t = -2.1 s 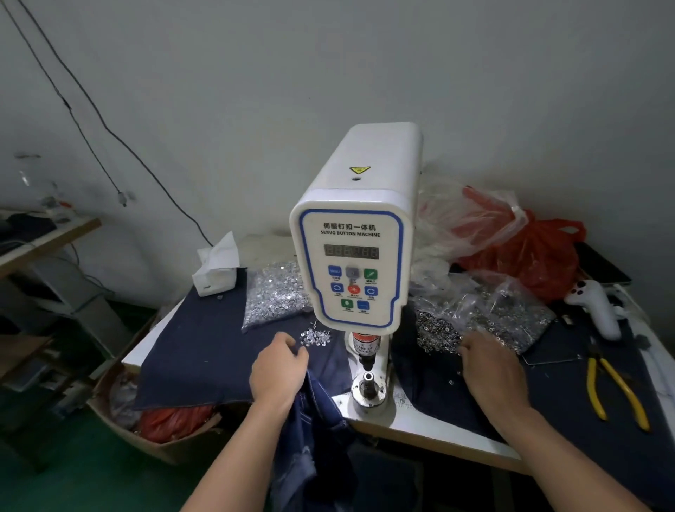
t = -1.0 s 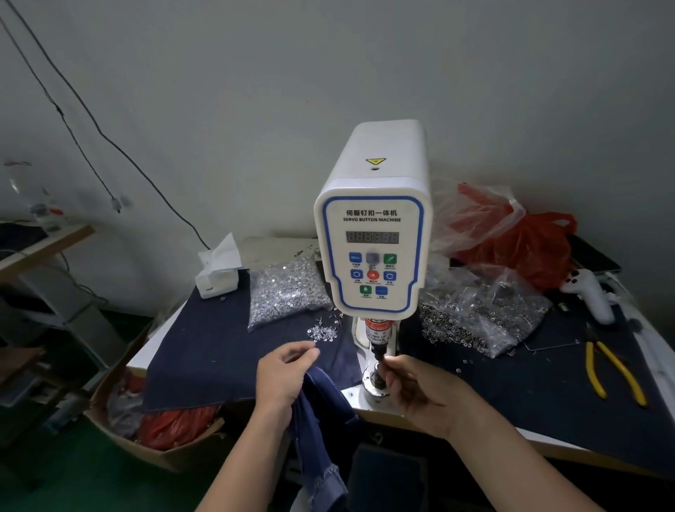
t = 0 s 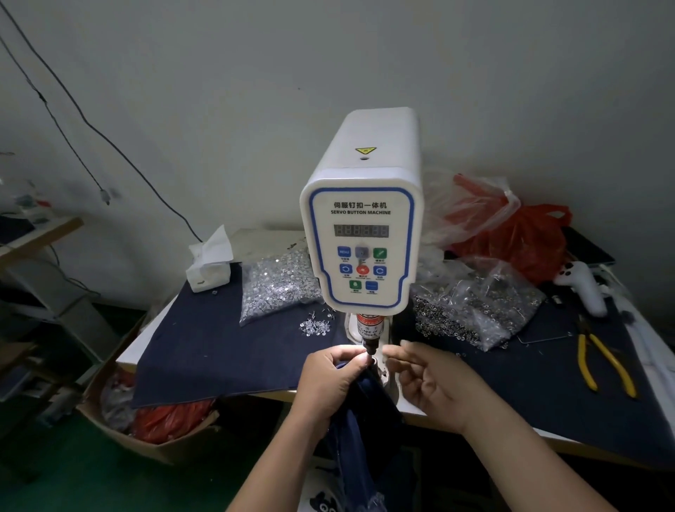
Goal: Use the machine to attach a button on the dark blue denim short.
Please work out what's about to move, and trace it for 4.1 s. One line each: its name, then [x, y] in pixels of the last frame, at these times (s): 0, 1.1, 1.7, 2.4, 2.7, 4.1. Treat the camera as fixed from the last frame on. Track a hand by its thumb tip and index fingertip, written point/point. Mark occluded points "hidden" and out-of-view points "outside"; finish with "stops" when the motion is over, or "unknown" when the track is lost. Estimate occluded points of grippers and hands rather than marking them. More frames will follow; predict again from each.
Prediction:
dark blue denim shorts: [364, 438] [362, 440] [381, 460] [380, 417] [382, 418] [379, 426]
left hand: [368, 356]/[370, 354] [363, 351]/[360, 360] [356, 412]/[368, 402] [356, 341]/[360, 361] [352, 340]/[345, 362] [355, 342]/[348, 366]
right hand: [398, 345]/[383, 354] [395, 377]/[388, 372] [387, 389]/[393, 403] [388, 344]/[398, 370] [389, 347]/[388, 358] [397, 367]/[390, 359]

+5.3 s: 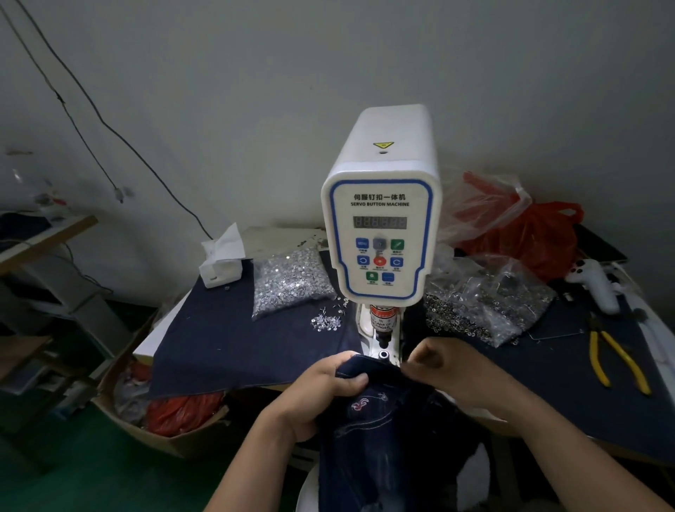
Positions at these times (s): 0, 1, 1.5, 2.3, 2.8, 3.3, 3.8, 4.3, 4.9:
dark blue denim shorts: [388, 435] [314, 412] [318, 407] [322, 409] [318, 414] [319, 414] [315, 412] [337, 426] [368, 433]
left hand: [369, 382]/[377, 373] [299, 305]/[301, 327] [318, 316]/[311, 319] [304, 319]/[308, 323] [315, 327]/[318, 326] [309, 322]/[311, 324] [309, 320]/[313, 323] [344, 343]/[346, 340] [382, 350]/[383, 353]
right hand: [400, 364]/[411, 370] [499, 308]/[486, 305] [476, 323]/[484, 327] [466, 315]/[468, 327] [430, 338]/[425, 332] [399, 354]/[395, 362] [387, 351]/[386, 358] [384, 351]/[387, 358] [424, 348]/[408, 355]

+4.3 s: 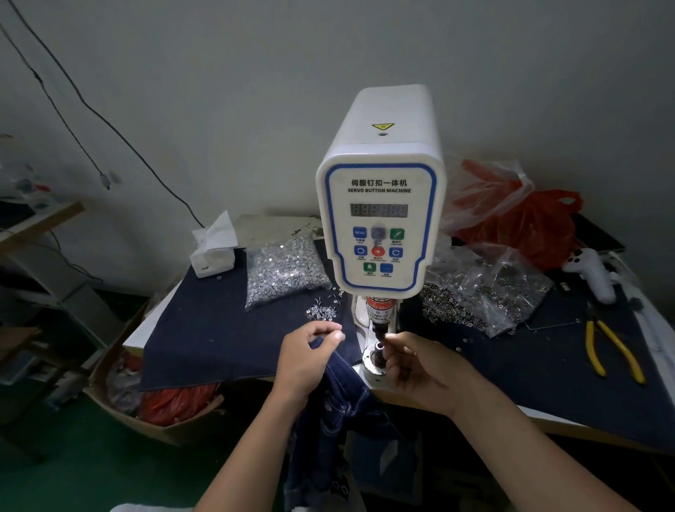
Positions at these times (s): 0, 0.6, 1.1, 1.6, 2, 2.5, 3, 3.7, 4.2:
dark blue denim shorts: [332, 417] [364, 424] [367, 428] [372, 430] [369, 428] [364, 433] [430, 464] [388, 452] [456, 465]
left hand: [339, 334]/[342, 331] [379, 341]/[379, 344] [382, 342]/[385, 345] [384, 344]/[383, 338] [354, 332]/[353, 334] [306, 337]/[308, 340] [390, 367]/[398, 374] [351, 347]/[354, 346] [403, 401]/[400, 381]
right hand: [380, 341]/[384, 349] [421, 339]/[405, 345] [425, 344]/[411, 350] [425, 348]/[410, 357] [416, 412]/[410, 394] [427, 338]/[425, 363] [388, 354]/[384, 371] [412, 414]/[430, 410] [401, 385]/[406, 386]

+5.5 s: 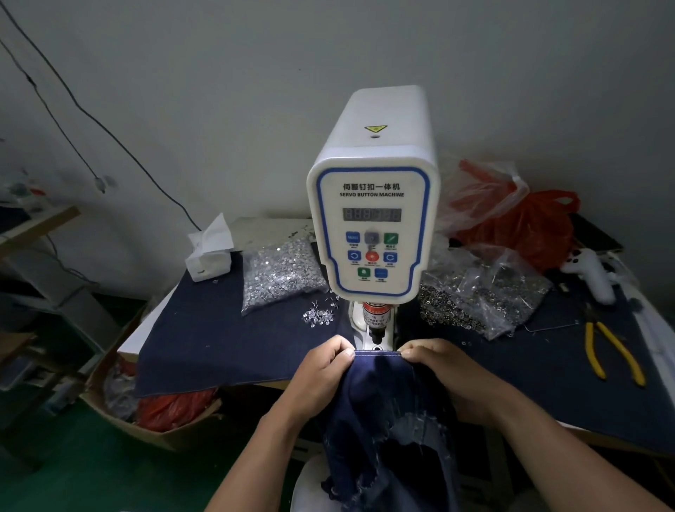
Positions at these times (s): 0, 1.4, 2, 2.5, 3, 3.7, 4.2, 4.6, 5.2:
dark blue denim shorts: [390, 428] [385, 424] [385, 423] [395, 464] [403, 469] [329, 416] stops
left hand: [352, 349]/[350, 363] [342, 349]/[339, 345] [342, 350]/[341, 347] [365, 368]/[370, 370] [367, 402]/[378, 398] [293, 304]/[305, 319] [307, 314]/[307, 318] [314, 317]/[315, 321] [309, 322]/[313, 319]
right hand: [399, 356]/[401, 367] [401, 353]/[398, 366] [400, 353]/[393, 366] [388, 392]/[400, 405] [414, 391]/[420, 399] [489, 302]/[494, 306] [455, 301]/[460, 312] [492, 309]/[486, 305] [457, 305]/[454, 307]

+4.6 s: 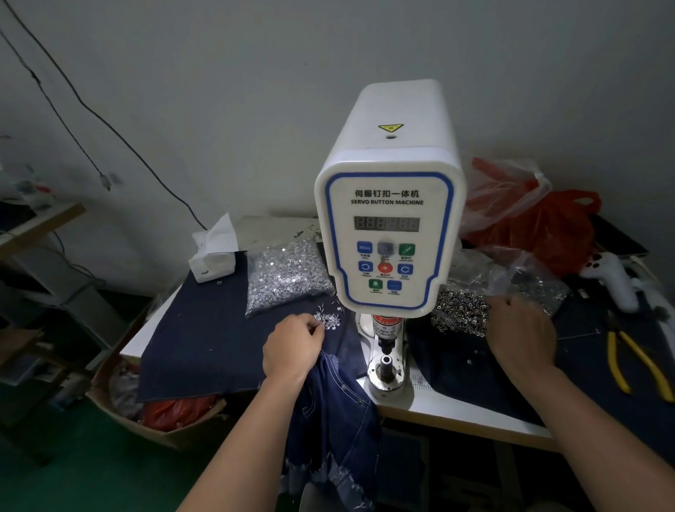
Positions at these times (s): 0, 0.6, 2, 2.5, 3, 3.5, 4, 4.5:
dark blue denim shorts: [332, 431] [331, 434] [326, 436] [375, 476] [375, 476] [375, 476] [375, 476] [388, 497]
left hand: [320, 321]/[321, 325] [314, 326]/[319, 324] [311, 326]/[312, 325] [353, 354]/[358, 352] [387, 355]/[385, 353] [385, 357]/[382, 361] [382, 357]/[382, 354] [357, 362]/[369, 357]
right hand: [507, 316]/[501, 312] [470, 311]/[467, 314] [389, 353]/[386, 356] [421, 359]/[409, 371] [430, 361]/[417, 373] [430, 360]/[416, 373] [430, 361]/[416, 373] [392, 423]/[388, 406]

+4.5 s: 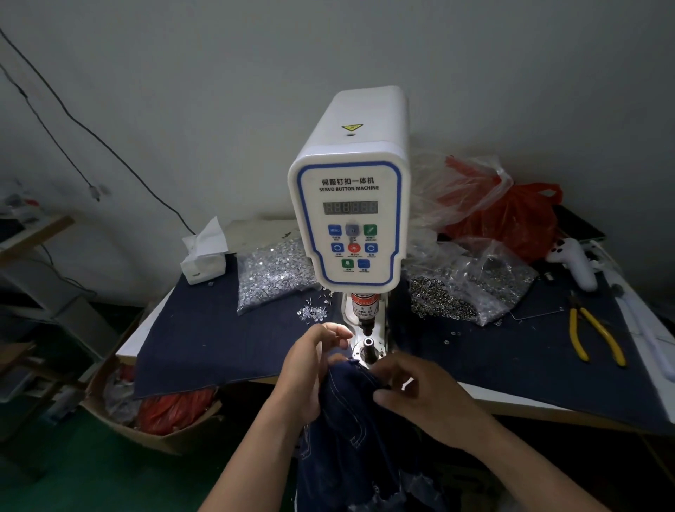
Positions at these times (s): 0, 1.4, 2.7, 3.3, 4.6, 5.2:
dark blue denim shorts: [364, 443] [394, 419] [382, 409] [386, 414] [365, 449] [383, 453]
left hand: [340, 341]/[351, 338] [355, 346]/[342, 365] [344, 340]/[337, 361] [345, 338]/[335, 359] [374, 339]/[389, 346] [382, 409]/[382, 372]
right hand: [373, 394]/[369, 379] [400, 343]/[407, 359] [392, 341]/[389, 356] [394, 344]/[389, 353] [384, 414]/[369, 397] [376, 389]/[381, 390]

